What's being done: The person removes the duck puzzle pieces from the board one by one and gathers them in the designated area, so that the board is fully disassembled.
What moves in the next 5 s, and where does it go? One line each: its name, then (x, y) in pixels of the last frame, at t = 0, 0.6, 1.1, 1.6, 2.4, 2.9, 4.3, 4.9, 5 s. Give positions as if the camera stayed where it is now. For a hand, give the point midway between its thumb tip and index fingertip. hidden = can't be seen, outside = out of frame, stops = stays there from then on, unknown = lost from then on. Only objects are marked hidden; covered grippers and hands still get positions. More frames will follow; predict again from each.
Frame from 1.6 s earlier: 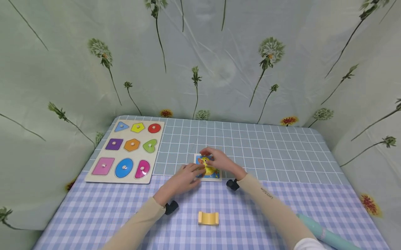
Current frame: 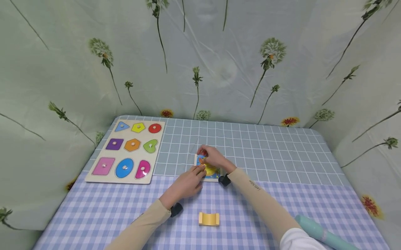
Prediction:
blue puzzle piece with orange duck beak: (201, 160) (228, 155) (229, 158) hidden hidden (228, 159) stops
puzzle piece with yellow duck head: (207, 161) (207, 161) (207, 161) (207, 161) (207, 160) (222, 153) hidden hidden hidden
left hand: (202, 180) (203, 178) (209, 178) (208, 178) (208, 178) (209, 178) (211, 178) stops
right hand: (199, 158) (226, 152) (227, 154) (220, 154) (205, 160) (222, 151) (223, 155) (214, 165) (214, 164)

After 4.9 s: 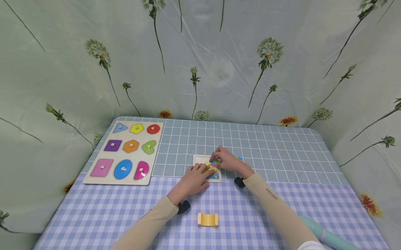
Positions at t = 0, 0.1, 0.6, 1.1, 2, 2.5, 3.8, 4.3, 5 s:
blue and green corner puzzle piece: (214, 161) (214, 161) (214, 159) (240, 154) (243, 159) (247, 158) stops
puzzle piece with duck tail and pink flower: (215, 167) (215, 167) (215, 167) (215, 167) (215, 167) (215, 167) (238, 165) (247, 168) (246, 167)
left hand: (211, 178) (211, 178) (210, 178) (211, 178) (209, 177) (208, 179) (209, 180) (209, 179) (203, 180)
right hand: (213, 165) (213, 165) (212, 159) (237, 151) (244, 156) (220, 159) (239, 163) (247, 166) (223, 163)

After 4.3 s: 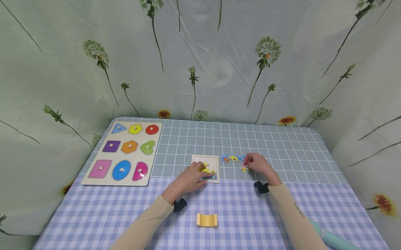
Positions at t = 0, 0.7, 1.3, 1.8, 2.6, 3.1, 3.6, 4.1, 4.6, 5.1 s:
yellow duck body puzzle piece: (206, 167) (206, 167) (204, 165) (223, 164) (236, 166) stops
blue puzzle piece with yellow duck chest: hidden (198, 166) (198, 166) (198, 166) (198, 166) (198, 166) (198, 166) (197, 165) (223, 164) (225, 166)
left hand: (208, 179) (202, 180) (201, 181) (202, 181) (202, 180) (197, 179) stops
right hand: (246, 166) (222, 163) (204, 165) (223, 161) (236, 164) (225, 163) (199, 166) (196, 165) (222, 161) (225, 164)

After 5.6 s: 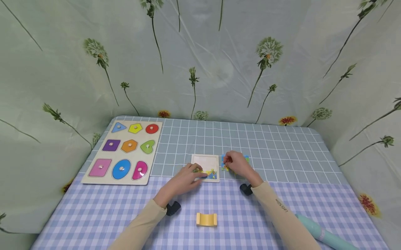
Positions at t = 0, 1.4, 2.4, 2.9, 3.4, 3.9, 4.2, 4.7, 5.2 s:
blue water corner puzzle piece: (212, 175) (237, 176) (243, 178) (247, 179) stops
puzzle piece with duck belly and water: (207, 174) (207, 174) (207, 174) (204, 173) (222, 173) (236, 177) stops
left hand: (202, 179) (203, 180) (195, 183) (195, 183) (194, 183) (194, 183) (195, 183) (194, 182) (190, 185)
right hand: (224, 165) (236, 173) (226, 174) (204, 174) (223, 172) (237, 176) (236, 177) (234, 176) (200, 172)

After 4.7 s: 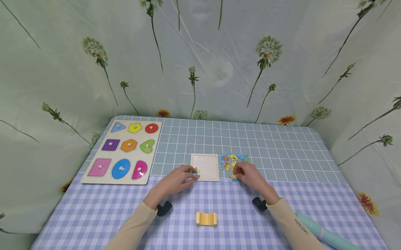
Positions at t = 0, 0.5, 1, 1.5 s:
blue corner puzzle piece with green leaf: (197, 172) (197, 172) (197, 172) (221, 171)
right hand: (233, 176) (200, 172) (196, 171) (221, 168)

